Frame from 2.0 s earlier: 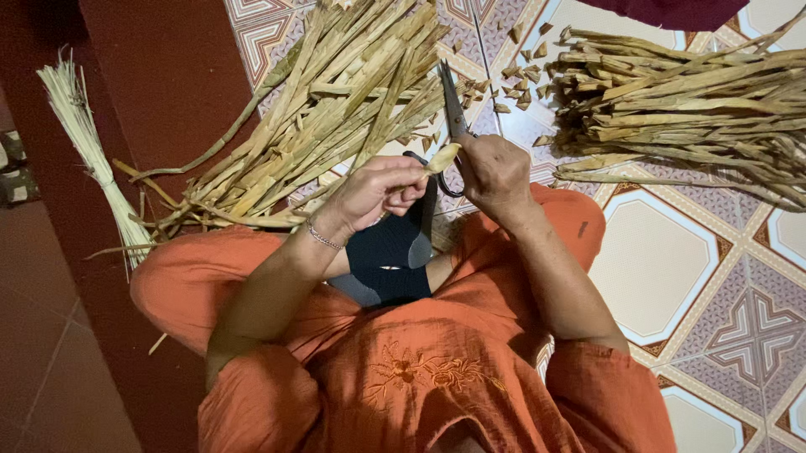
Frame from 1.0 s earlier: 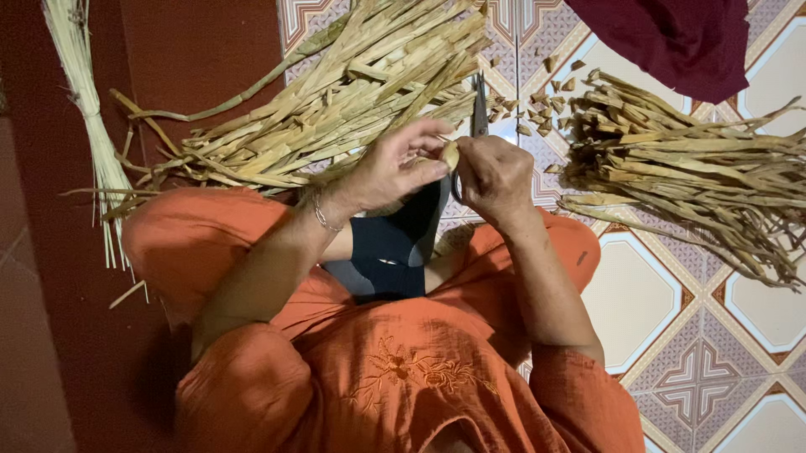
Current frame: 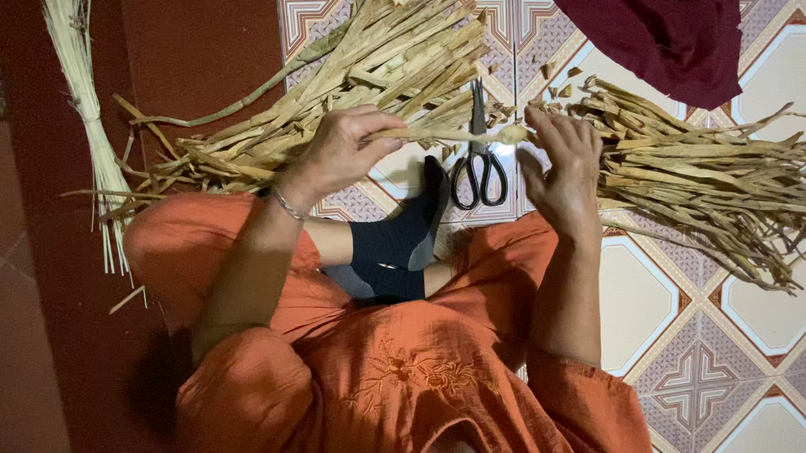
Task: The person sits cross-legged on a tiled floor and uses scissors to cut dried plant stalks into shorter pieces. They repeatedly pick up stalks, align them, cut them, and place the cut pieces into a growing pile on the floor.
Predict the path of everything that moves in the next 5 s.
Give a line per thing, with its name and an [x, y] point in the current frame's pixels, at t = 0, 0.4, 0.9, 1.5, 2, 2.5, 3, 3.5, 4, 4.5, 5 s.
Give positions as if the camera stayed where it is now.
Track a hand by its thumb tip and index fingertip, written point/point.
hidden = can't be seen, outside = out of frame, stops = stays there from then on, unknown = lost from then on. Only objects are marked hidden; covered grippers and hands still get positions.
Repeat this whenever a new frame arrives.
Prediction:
black-handled scissors: [479, 151] [479, 151] [479, 151] [479, 151] [479, 140] [488, 139] [475, 173] [478, 183] [474, 189] [476, 185] [492, 175]
bunch of dried stalks: [441, 133] [436, 152] [438, 162] [439, 170] [347, 23] [373, 27] [423, 118] [428, 133] [438, 140] [438, 143] [424, 97]
left hand: [400, 145]/[404, 136] [413, 150]/[412, 148] [411, 164]/[416, 153] [445, 187]/[444, 154] [358, 27]/[354, 27] [392, 37]/[388, 33] [441, 130]/[441, 129] [444, 142]/[444, 143] [454, 143]/[452, 145] [455, 153]/[453, 154] [430, 114]/[423, 101]
right hand: [523, 144]/[524, 117] [470, 157]/[476, 157] [458, 174]/[467, 150] [475, 156]/[477, 150] [470, 177]/[491, 165] [484, 164]/[504, 152] [493, 197]/[470, 162] [475, 205]/[475, 175] [464, 204]/[464, 189] [480, 195]/[464, 186] [497, 183]/[480, 174]

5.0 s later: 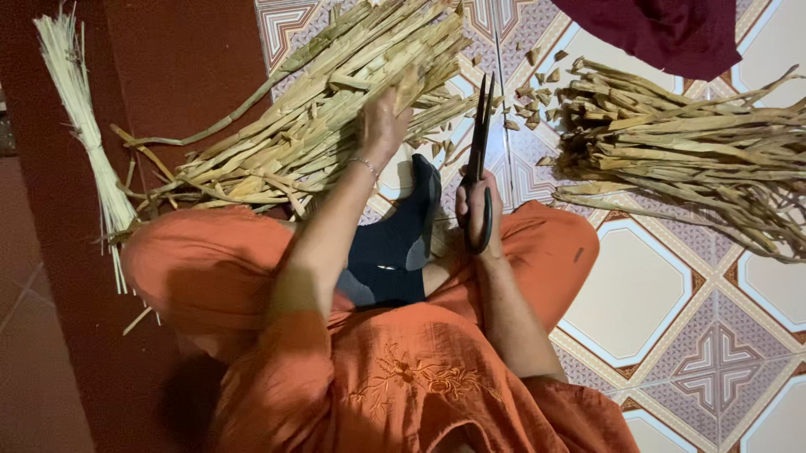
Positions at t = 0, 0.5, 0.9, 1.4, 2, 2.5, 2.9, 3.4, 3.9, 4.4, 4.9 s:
black-handled scissors: [476, 170] [465, 169] [463, 174] [478, 176] [500, 170] [459, 183] [461, 184] [502, 167] [490, 172] [463, 181] [486, 173]
bunch of dried stalks: [403, 98] [409, 103] [419, 130] [417, 131] [421, 130] [410, 128] [419, 129] [389, 99] [415, 106] [418, 114] [430, 125]
left hand: [410, 114]/[403, 102] [424, 118]/[417, 108] [435, 145]/[434, 138] [425, 146]/[422, 127] [414, 152]/[405, 147] [425, 138]/[424, 133] [430, 142]/[433, 135] [409, 115]/[397, 96] [419, 127]/[413, 118] [445, 130]/[438, 124] [444, 140]/[435, 143]
right hand: [482, 178]/[464, 170] [473, 180]/[457, 164] [467, 185]/[454, 167] [481, 186]/[463, 181] [510, 178]/[484, 168] [465, 198]/[456, 173] [460, 196]/[452, 186] [511, 178]/[485, 162] [497, 180]/[472, 170] [468, 192]/[453, 176] [491, 180]/[468, 177]

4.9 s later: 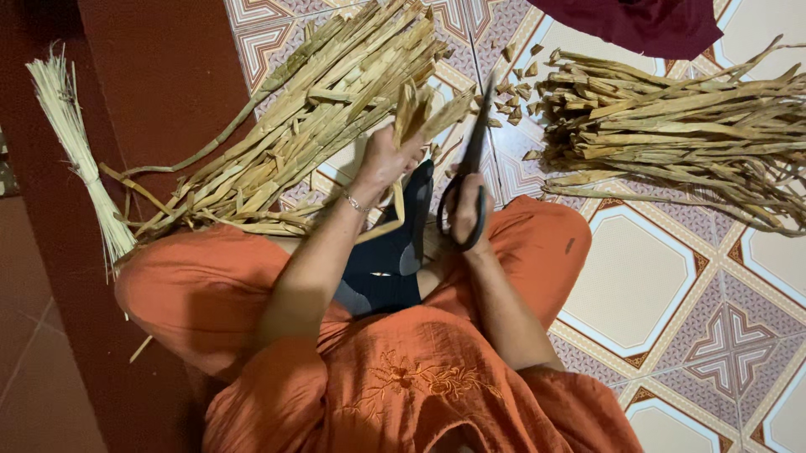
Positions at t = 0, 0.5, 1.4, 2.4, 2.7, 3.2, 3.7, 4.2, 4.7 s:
black-handled scissors: [470, 166] [495, 158] [438, 166] [430, 165] [436, 168] [455, 175] [449, 174] [482, 159] [474, 163]
bunch of dried stalks: [411, 123] [427, 112] [350, 134] [350, 143] [371, 135] [384, 120] [388, 127] [329, 109] [354, 99]
left hand: [426, 137]/[418, 141] [418, 131]/[414, 119] [365, 136]/[374, 138] [368, 147]/[377, 142] [389, 138]/[403, 141] [404, 136]/[410, 137] [409, 144]/[409, 146] [360, 120]/[346, 103] [362, 124]/[352, 111]
right hand: [474, 173]/[453, 172] [500, 168]/[478, 160] [450, 185]/[429, 148] [429, 186]/[421, 152] [428, 188]/[434, 159] [463, 199]/[451, 154] [449, 195]/[438, 164] [490, 169]/[464, 164] [479, 173]/[459, 173]

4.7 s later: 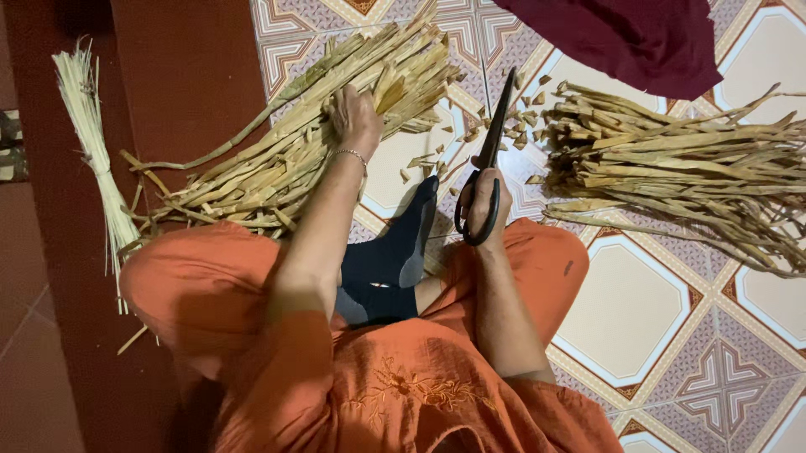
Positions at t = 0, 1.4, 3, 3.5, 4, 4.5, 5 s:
black-handled scissors: [487, 161] [480, 141] stops
bunch of dried stalks: [375, 98] [403, 106] [608, 140] [684, 151] [768, 164] [702, 153] hidden
flat dried stalk: hidden [456, 91] [301, 98] [311, 104] [331, 115] [414, 118] [422, 154]
left hand: [381, 123]/[372, 109] [429, 121]/[429, 109] [311, 114]/[307, 108] [322, 121]/[315, 124] [330, 134]/[330, 135] [400, 145]/[406, 118] [406, 166]/[409, 122]
right hand: [491, 170]/[472, 172] [464, 161]/[487, 151] [784, 133]/[751, 129] unknown

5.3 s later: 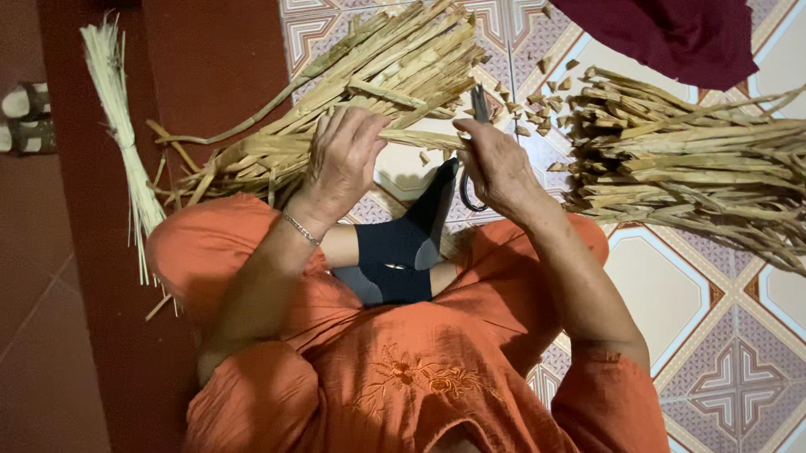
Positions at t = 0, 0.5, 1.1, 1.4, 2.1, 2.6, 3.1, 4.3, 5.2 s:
flat dried stalk: [418, 138] [428, 156] [420, 150] [412, 145] [422, 151] [417, 147] [423, 130] [420, 144] [423, 147]
left hand: [381, 143]/[387, 120] [396, 169]/[398, 177] [391, 153]/[393, 162] [394, 151]/[393, 151] [409, 166]/[415, 143] [418, 147]/[416, 141] [373, 150]/[373, 140] [388, 147]/[392, 162] [400, 151]/[399, 132]
right hand: [466, 152]/[463, 134] [460, 144]/[459, 141] [445, 150]/[444, 149] [430, 154]/[428, 139] [433, 147]/[433, 149] [434, 153]/[430, 152] [499, 123]/[498, 108] [454, 144]/[455, 140] [446, 155]/[444, 143]

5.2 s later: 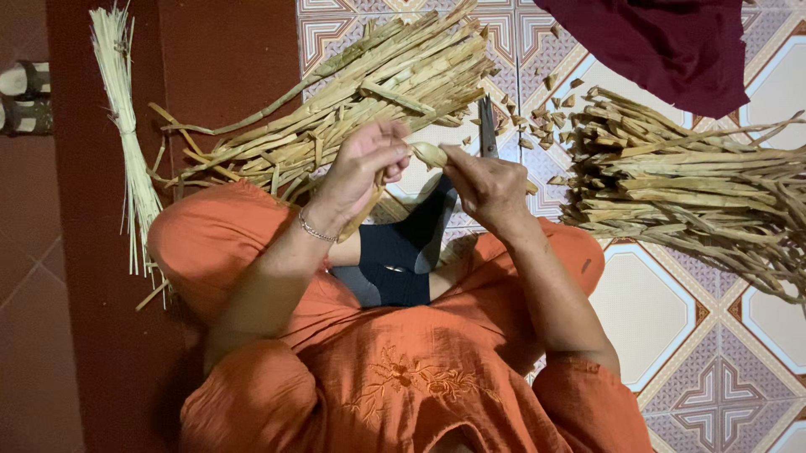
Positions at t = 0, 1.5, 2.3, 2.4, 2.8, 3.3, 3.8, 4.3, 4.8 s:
black-handled scissors: [487, 141] [487, 141] [487, 141] [487, 141] [487, 141] [487, 141] [478, 160] [481, 166] [474, 177]
flat dried stalk: [428, 154] [445, 140] [805, 193] [791, 192] hidden hidden hidden hidden hidden
greenish dried stalk: hidden hidden hidden hidden hidden hidden [426, 109] [439, 125] [445, 137]
left hand: [405, 156]/[404, 138] [389, 163]/[389, 159] [365, 163]/[363, 115] [369, 171]/[368, 124] [388, 179]/[389, 141] [414, 145]/[408, 129] [409, 135]/[414, 123] [432, 141]/[435, 142] [439, 149]/[440, 148]
right hand: [450, 163]/[449, 151] [516, 129]/[515, 126] outside outside [713, 194]/[718, 202] [506, 185]/[515, 178] [471, 192]/[496, 175] [496, 185]/[467, 174] [483, 187]/[464, 176]

